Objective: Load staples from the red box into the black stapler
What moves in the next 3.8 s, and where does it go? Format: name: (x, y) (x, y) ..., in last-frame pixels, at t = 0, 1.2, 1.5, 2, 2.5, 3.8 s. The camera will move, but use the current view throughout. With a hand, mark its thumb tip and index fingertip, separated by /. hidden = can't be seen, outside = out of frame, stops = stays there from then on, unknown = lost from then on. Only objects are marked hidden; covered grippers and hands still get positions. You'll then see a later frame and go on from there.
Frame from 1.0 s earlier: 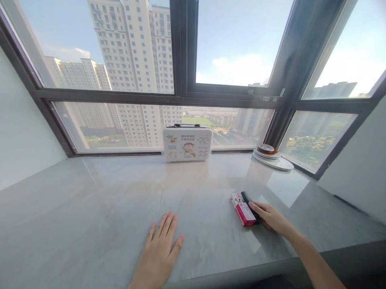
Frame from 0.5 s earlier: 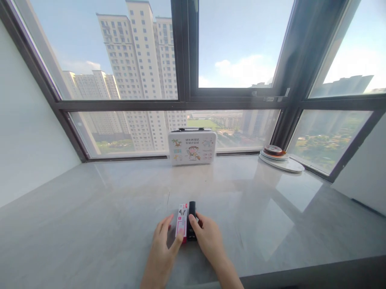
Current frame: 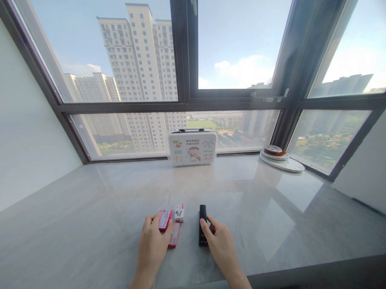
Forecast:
black stapler: (203, 224) (209, 234) (208, 223) (198, 224) (205, 225) (206, 221)
red staple box: hidden (176, 235) (197, 243) (197, 243) (194, 246) (186, 247)
left hand: (170, 220)/(165, 213) (179, 231)/(175, 222) (203, 246)/(204, 227) (189, 255)/(191, 230) (186, 256)/(187, 242) (183, 255)/(185, 239)
right hand: (204, 220)/(201, 223) (211, 228)/(210, 218) (211, 222)/(203, 210) (209, 205)/(204, 203) (201, 240)/(208, 250) (183, 230)/(183, 232)

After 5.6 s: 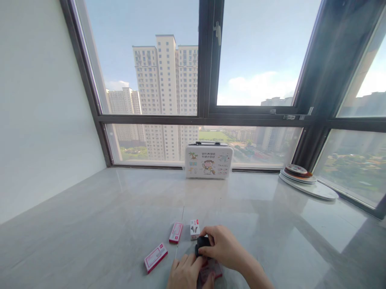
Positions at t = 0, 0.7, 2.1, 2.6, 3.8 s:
black stapler: (203, 245) (209, 244) (228, 261) (171, 245) (172, 242)
red staple box: (209, 273) (161, 269) hidden hidden (161, 250)
pink and white flat box: (176, 233) (176, 233) (188, 230) (159, 227) (158, 225)
small white printed box: (195, 229) (195, 229) (197, 231) (167, 229) (166, 227)
left hand: (210, 276)/(207, 265) (165, 272)/(161, 261) (202, 243)/(201, 226) (163, 242)/(171, 225) (159, 236)/(162, 225)
right hand: (203, 253)/(203, 245) (208, 247)/(209, 241) (226, 248)/(223, 246) (173, 236)/(171, 238) (214, 240)/(210, 240)

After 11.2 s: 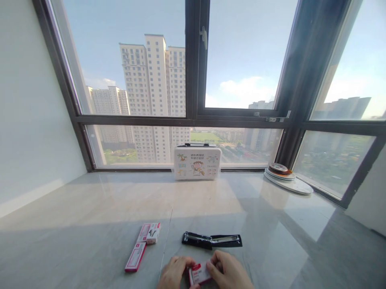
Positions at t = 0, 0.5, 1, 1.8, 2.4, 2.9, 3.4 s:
black stapler: (210, 240) (210, 240) (210, 240) (209, 242) (207, 246) (208, 246) (203, 250)
right hand: (209, 264)/(212, 271) (211, 266)/(206, 265) (221, 265)/(216, 265) (205, 277)/(202, 270) (198, 253)/(193, 249) (207, 261)/(205, 255) unknown

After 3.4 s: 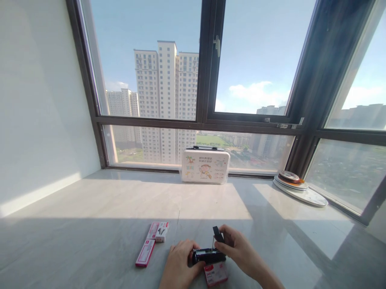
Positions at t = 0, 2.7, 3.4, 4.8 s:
pink and white flat box: (153, 231) (153, 231) (153, 231) (205, 263)
pink and white flat box: (145, 253) (180, 281) (204, 263) hidden
left hand: (200, 264)/(199, 256) outside/(181, 261) (212, 281)/(205, 243) outside/(208, 251)

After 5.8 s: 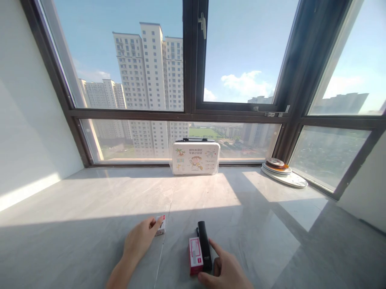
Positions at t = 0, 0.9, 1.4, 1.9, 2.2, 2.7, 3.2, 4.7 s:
black stapler: (204, 245) (204, 242) (259, 230) stops
pink and white flat box: (195, 252) (195, 251) (253, 236) (257, 235) stops
small white printed box: (160, 225) (192, 230) (244, 219) stops
left hand: (162, 216)/(154, 231) (193, 226)/(189, 253) (254, 227)/(249, 235) (205, 218)/(208, 228) (187, 251)/(190, 234) (191, 257)/(191, 234) (192, 260)/(190, 234) (186, 255)/(190, 234)
right hand: (204, 277)/(208, 239) (203, 273)/(199, 246) (256, 251)/(252, 241) (276, 262)/(283, 268) (226, 261)/(232, 269) (205, 259)/(203, 235) unknown

